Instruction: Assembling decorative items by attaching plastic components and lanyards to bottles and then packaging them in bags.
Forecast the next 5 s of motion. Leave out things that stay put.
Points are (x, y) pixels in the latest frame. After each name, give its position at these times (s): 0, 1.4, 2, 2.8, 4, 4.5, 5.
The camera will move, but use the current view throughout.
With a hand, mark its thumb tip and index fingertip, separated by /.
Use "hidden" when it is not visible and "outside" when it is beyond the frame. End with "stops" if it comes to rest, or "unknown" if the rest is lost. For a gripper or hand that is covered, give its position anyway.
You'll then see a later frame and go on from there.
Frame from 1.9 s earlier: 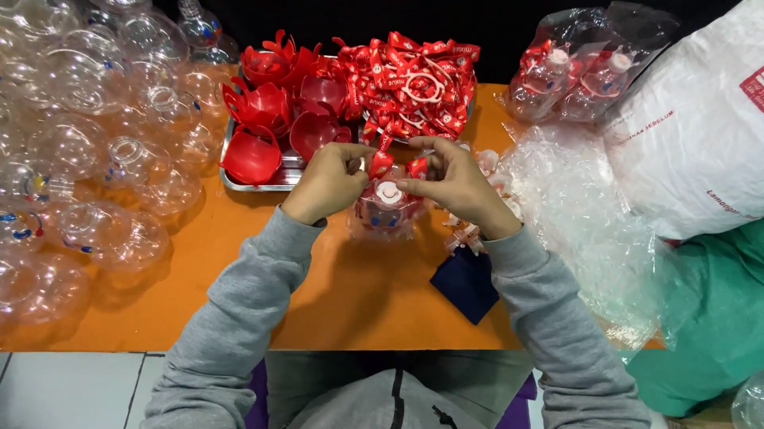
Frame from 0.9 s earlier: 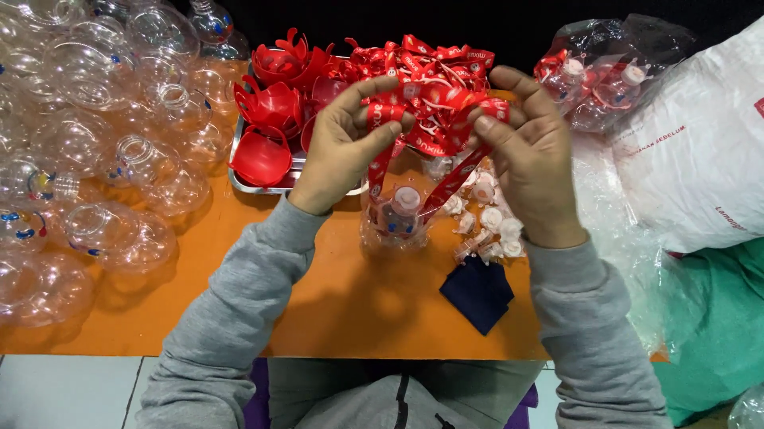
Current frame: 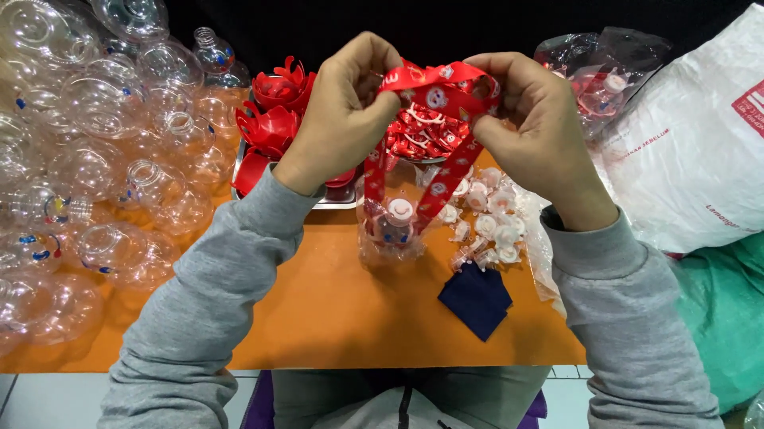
red printed lanyard: (432, 95) (452, 79) (444, 80) (468, 96) (441, 135) (454, 132) (442, 158)
left hand: (403, 86)/(402, 82) (438, 80)/(444, 78) (419, 76)/(435, 80) (432, 76)/(450, 52) (463, 68)/(454, 56) (453, 179)/(441, 101) (415, 181)/(428, 144)
right hand: (475, 115)/(462, 71) (476, 119)/(467, 96) (466, 88)/(465, 89) (479, 95)/(490, 95) (445, 84)/(439, 106) (468, 89)/(448, 105) (484, 141)/(479, 144)

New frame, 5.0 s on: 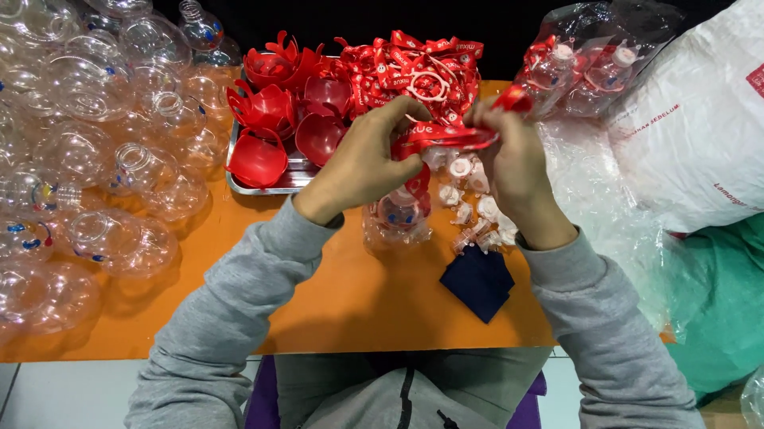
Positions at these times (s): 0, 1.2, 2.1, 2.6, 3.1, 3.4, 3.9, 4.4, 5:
red printed lanyard: (442, 137) (416, 151) (408, 173) (412, 182) (403, 175) (402, 170) (405, 170) (405, 181) (404, 180)
left hand: (413, 161)/(426, 122) (406, 145)/(425, 126) (378, 164)/(389, 154) (393, 169)/(378, 167) (383, 187)/(379, 168) (378, 178)/(385, 164) (378, 173)/(380, 167) (375, 180)/(376, 167) (378, 183)/(380, 178)
right hand: (486, 118)/(480, 120) (400, 174)/(424, 177) (424, 167)/(416, 156) (404, 193)/(404, 165) (417, 174)/(408, 170) (416, 165)/(407, 165) (420, 169)/(420, 166) (416, 189)/(420, 168) (428, 194)/(425, 191)

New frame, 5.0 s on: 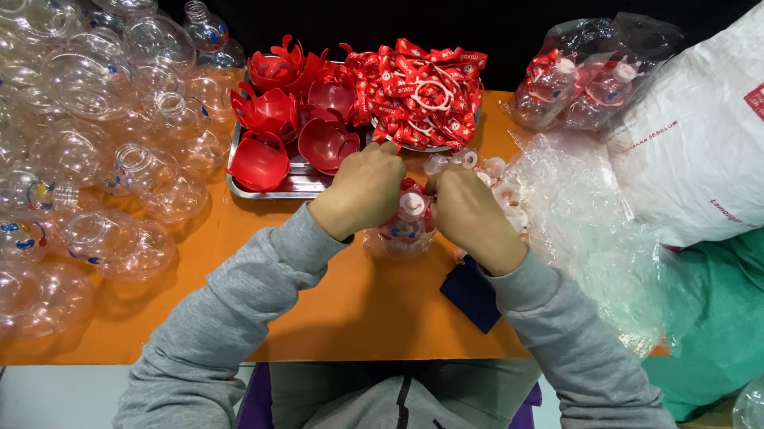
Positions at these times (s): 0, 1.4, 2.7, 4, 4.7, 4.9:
clear character bottle in a plastic bag: (402, 224) (387, 215) (408, 213) (411, 220) (422, 218) (468, 187)
red printed lanyard: (412, 188) (379, 210) (393, 208) (390, 212) (398, 213) (436, 180)
left hand: (385, 190)/(388, 186) (370, 166)/(384, 150) (401, 234)/(392, 196) (376, 194)/(377, 189) (397, 196)/(400, 193) (436, 155)/(439, 155)
right hand: (435, 203)/(432, 200) (365, 239)/(374, 209) (428, 230)/(432, 148) (450, 202)/(450, 199) (460, 205)/(451, 199) (512, 170)/(497, 164)

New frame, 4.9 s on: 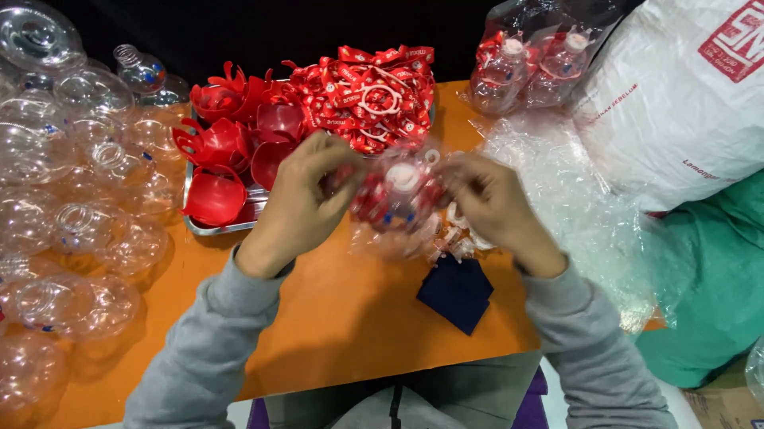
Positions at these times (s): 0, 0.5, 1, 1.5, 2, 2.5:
clear character bottle in a plastic bag: (399, 200) (504, 86) (479, 77) (472, 64) stops
red printed lanyard: (376, 194) (478, 81) (458, 72) (449, 64) stops
left hand: (361, 173)/(364, 172) (475, 52)/(481, 65) (460, 60)/(460, 44) (468, 137)/(465, 125) (471, 136)/(471, 103) (447, 151)/(454, 133)
right hand: (449, 173)/(433, 169) (543, 69)/(533, 67) (503, 79)/(516, 55) (473, 129)/(472, 120) (478, 120)/(470, 104) (456, 138)/(455, 125)

